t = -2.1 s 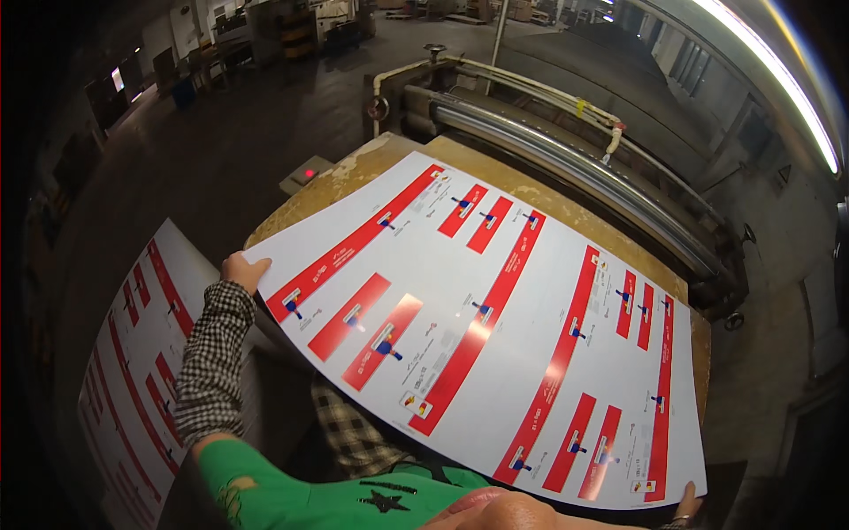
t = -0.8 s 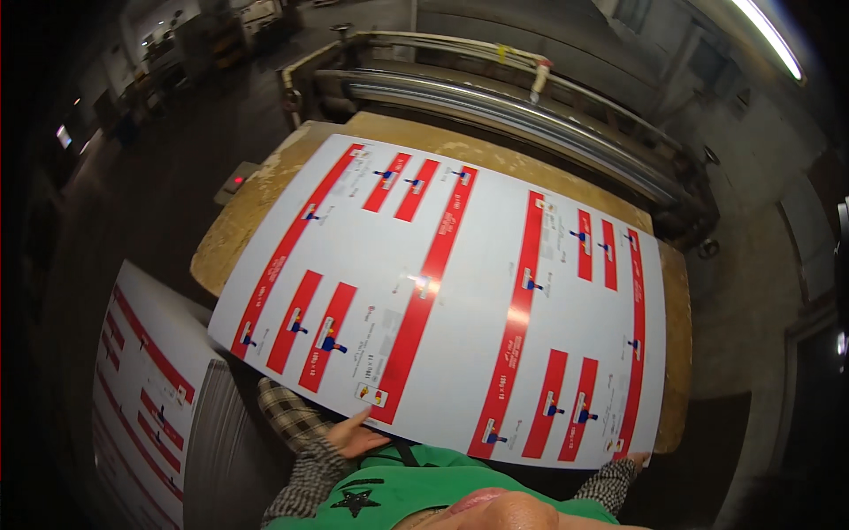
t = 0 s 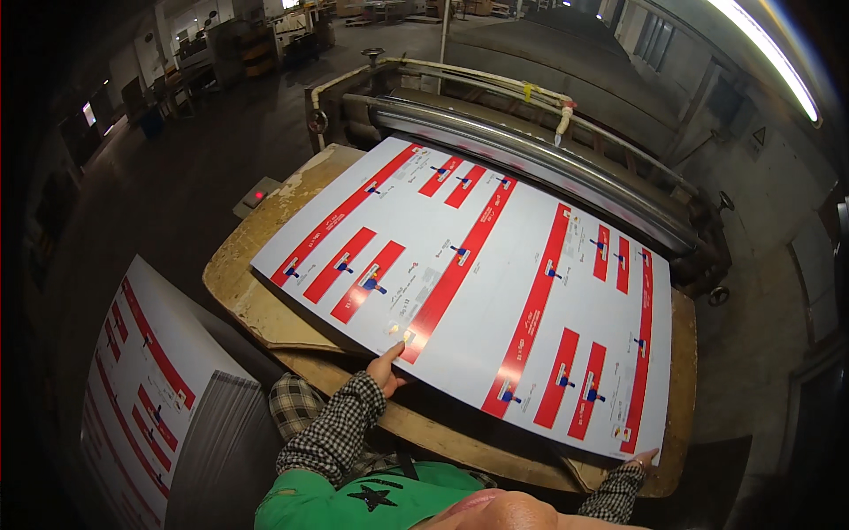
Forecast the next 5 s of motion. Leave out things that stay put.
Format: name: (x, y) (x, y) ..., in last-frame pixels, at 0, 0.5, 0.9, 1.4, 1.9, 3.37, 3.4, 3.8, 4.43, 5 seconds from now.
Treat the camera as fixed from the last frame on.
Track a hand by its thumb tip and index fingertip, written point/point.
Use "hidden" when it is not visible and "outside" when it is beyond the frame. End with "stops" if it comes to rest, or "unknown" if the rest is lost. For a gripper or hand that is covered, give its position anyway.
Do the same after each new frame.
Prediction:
batch of red and white printed sheets: (499, 272) (512, 265) (483, 265) (407, 366) stops
red and white printed sheet: hidden hidden hidden hidden (479, 264) (529, 118) (529, 118) hidden hidden hidden
red and white printed sheet: hidden hidden hidden hidden hidden (485, 252) (491, 242) (514, 186) (514, 186) hidden
red and white printed sheet: hidden hidden hidden hidden hidden hidden hidden hidden (476, 268) (522, 200)
left hand: (402, 344)/(408, 342) (388, 333)/(394, 333) (386, 333)/(394, 333) (397, 346)/(401, 342) (385, 352)/(391, 361) (392, 351)/(398, 356) (394, 351)/(397, 356) (394, 363)/(400, 360) (389, 359)/(392, 360) (388, 362)/(392, 360)
right hand: (657, 447)/(642, 467) (642, 446)/(624, 462) (640, 443)/(623, 458) (455, 382)/(476, 341) (454, 363)/(458, 361) (447, 361)/(452, 350) (449, 352)/(457, 341) (431, 385)/(438, 363) (436, 377)/(435, 369) (429, 379)/(433, 366)

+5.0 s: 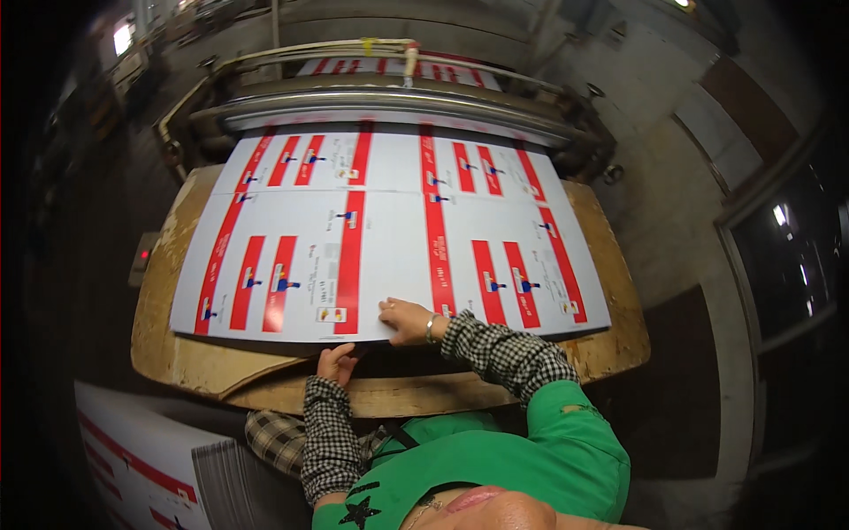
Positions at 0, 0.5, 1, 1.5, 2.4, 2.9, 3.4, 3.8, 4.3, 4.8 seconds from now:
red and white printed sheet: hidden (402, 217) (410, 153) hidden hidden hidden hidden hidden hidden hidden
red and white printed sheet: hidden hidden hidden (397, 211) (395, 136) hidden hidden hidden hidden hidden
red and white printed sheet: hidden hidden hidden hidden (353, 240) (325, 255) (346, 162) (346, 162) hidden hidden
red and white printed sheet: hidden hidden hidden hidden hidden hidden hidden (398, 218) (397, 211) (397, 141)
right hand: (393, 338)/(389, 325) (397, 337)/(401, 333) (395, 345)/(388, 318) (397, 322)/(399, 320) (406, 341)/(408, 323) (399, 311)/(399, 305) (388, 297)/(392, 285) (403, 316)/(406, 309) (403, 325)/(406, 318) (413, 334)/(399, 320)

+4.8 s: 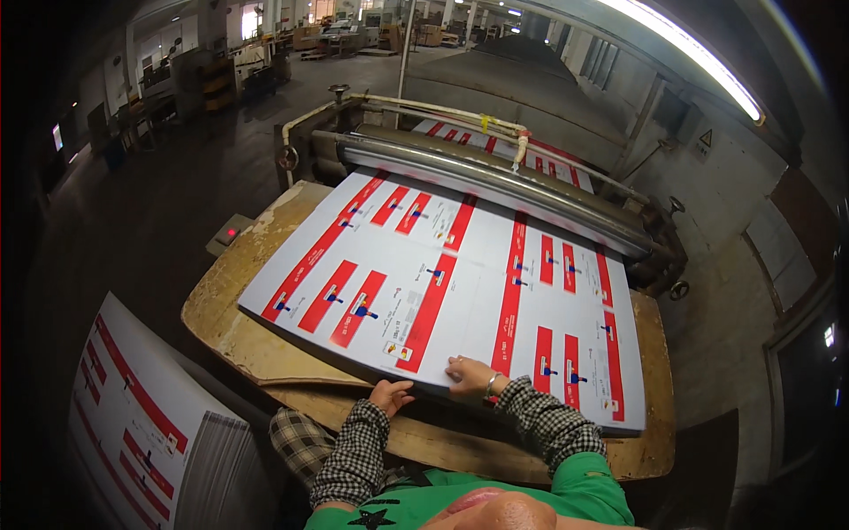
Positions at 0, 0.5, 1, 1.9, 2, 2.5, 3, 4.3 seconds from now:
red and white printed sheet: hidden (475, 283) (485, 224) hidden hidden hidden hidden hidden
red and white printed sheet: hidden hidden hidden hidden hidden (475, 284) (481, 263) hidden
left hand: (409, 382)/(410, 380) (399, 376)/(407, 375) (408, 377)/(410, 381) (402, 373)/(404, 377) (403, 374)/(406, 376) (394, 379)/(403, 378) (395, 371)/(399, 380) (403, 374)/(404, 377)
right hand: (455, 390)/(447, 375) (453, 387)/(450, 378) (445, 398)/(444, 365) (445, 372)/(450, 347) (443, 381)/(445, 352) (456, 364)/(455, 363) (446, 359)/(450, 352) (436, 383)/(438, 351)

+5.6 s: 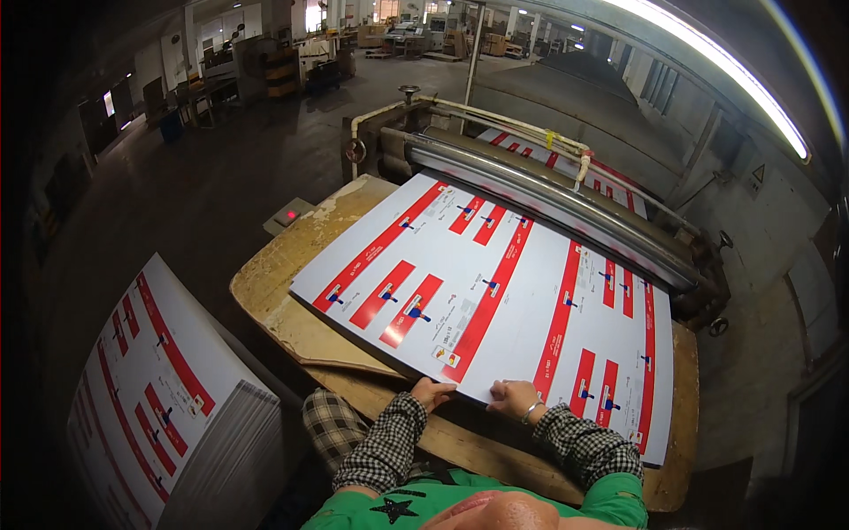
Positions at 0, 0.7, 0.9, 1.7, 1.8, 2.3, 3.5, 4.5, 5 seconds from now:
red and white printed sheet: (528, 298) (528, 299) (538, 268) hidden hidden hidden hidden hidden hidden
red and white printed sheet: hidden hidden hidden hidden hidden hidden hidden (544, 287) (588, 244)
left hand: (454, 386)/(454, 377) (444, 377)/(446, 382) (449, 377)/(449, 374) (450, 387)/(452, 378) (449, 388)/(452, 379) (437, 383)/(441, 384) (436, 382)/(440, 388) (436, 383)/(439, 385) (445, 375)/(449, 375)
right hand: (490, 406)/(501, 396) (493, 389)/(495, 388) (497, 357)/(503, 354) (481, 402)/(487, 392) (481, 400)/(486, 391) (484, 386)/(484, 384) (487, 395)/(486, 386) (488, 393)/(488, 380) (478, 387)/(487, 357)

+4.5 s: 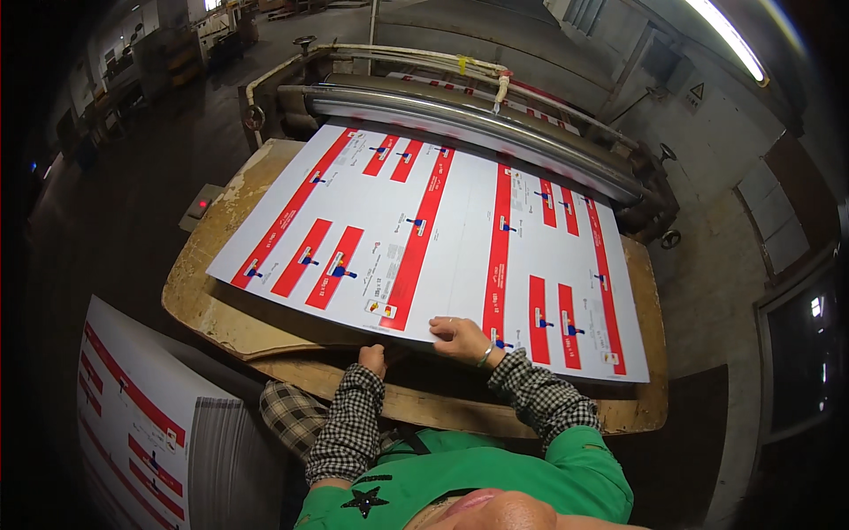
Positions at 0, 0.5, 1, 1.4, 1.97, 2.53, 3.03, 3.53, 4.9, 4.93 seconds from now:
red and white printed sheet: (460, 233) (511, 171) (511, 171) hidden hidden hidden hidden hidden hidden hidden
red and white printed sheet: hidden hidden (467, 231) (467, 232) (475, 169) hidden hidden hidden hidden hidden
red and white printed sheet: hidden hidden hidden hidden (458, 239) (458, 231) (472, 169) hidden hidden hidden
right hand: (437, 344)/(434, 331) (426, 338)/(429, 304) (447, 318)/(449, 316) (437, 338)/(442, 332) (443, 338)/(440, 322) (440, 337)/(440, 328) (439, 329)/(441, 314) (451, 333)/(449, 331) (449, 339)/(447, 333) (448, 343)/(447, 340)

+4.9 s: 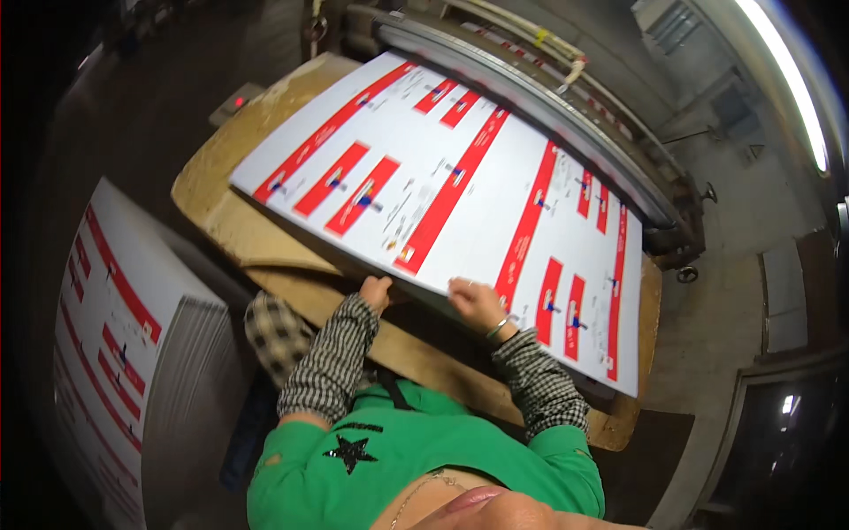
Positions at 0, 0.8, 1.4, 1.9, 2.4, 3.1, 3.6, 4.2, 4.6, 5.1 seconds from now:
red and white printed sheet: (496, 191) (539, 128) hidden hidden hidden hidden hidden hidden hidden hidden
red and white printed sheet: hidden (498, 194) (569, 67) hidden hidden hidden hidden hidden hidden hidden
red and white printed sheet: hidden hidden (499, 198) (503, 195) (525, 146) hidden hidden hidden hidden hidden
red and white printed sheet: hidden hidden hidden hidden hidden (501, 199) (530, 139) hidden hidden hidden
red and white printed sheet: hidden hidden hidden hidden hidden hidden hidden (571, 206) (611, 153) (611, 153)
left hand: (390, 278)/(389, 283) (402, 282)/(406, 279) (403, 276)/(406, 269) (384, 284)/(390, 283) (401, 278)/(400, 265) (387, 281)/(388, 285) (400, 276)/(402, 277) (390, 277)/(396, 280) (398, 270)/(401, 272) (385, 279)/(389, 281)
right hand: (456, 298)/(456, 295) (448, 295)/(452, 288) (437, 310)/(448, 302) (447, 295)/(451, 294) (427, 283)/(439, 260) (444, 301)/(440, 291) (435, 297)/(443, 264) (443, 294)/(448, 291) (436, 270)/(451, 250) (458, 278)/(460, 274)

